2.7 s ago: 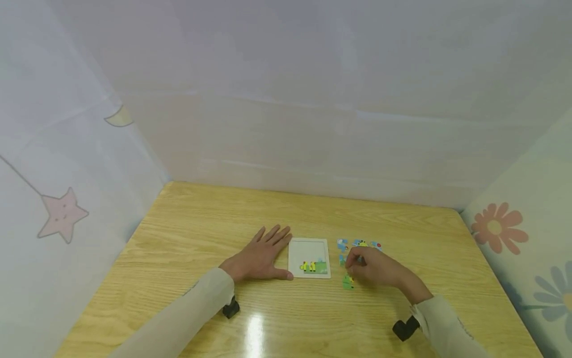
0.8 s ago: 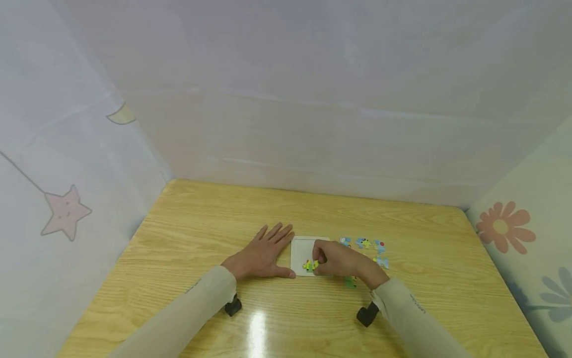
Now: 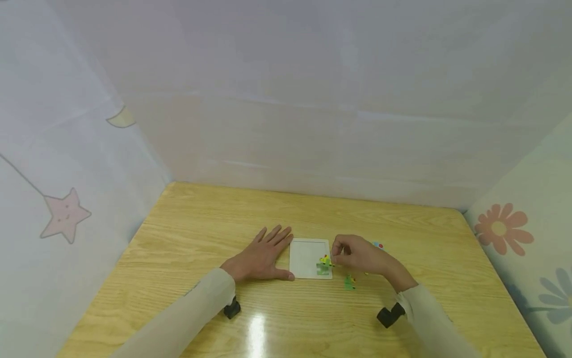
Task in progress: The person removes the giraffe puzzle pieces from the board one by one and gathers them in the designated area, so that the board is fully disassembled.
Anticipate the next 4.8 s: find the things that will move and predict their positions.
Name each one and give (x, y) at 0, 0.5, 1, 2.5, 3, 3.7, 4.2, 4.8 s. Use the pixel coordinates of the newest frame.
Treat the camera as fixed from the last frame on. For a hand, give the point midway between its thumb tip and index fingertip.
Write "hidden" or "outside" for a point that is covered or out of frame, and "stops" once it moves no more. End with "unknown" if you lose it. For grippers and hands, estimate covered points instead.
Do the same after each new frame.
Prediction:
yellow giraffe-legs puzzle piece: (325, 263) (363, 266) (368, 280) stops
green corner puzzle piece: (323, 271) (323, 271) (323, 271) (323, 271) (323, 268) (325, 267) (352, 267) (385, 272)
right hand: (327, 260) (361, 265) (365, 276) (319, 260) (313, 263) (317, 260) (346, 259) (378, 264)

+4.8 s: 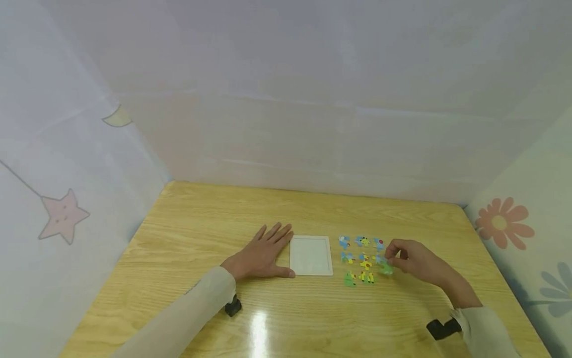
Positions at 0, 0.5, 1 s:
green corner puzzle piece: (385, 268) (389, 280) (386, 280)

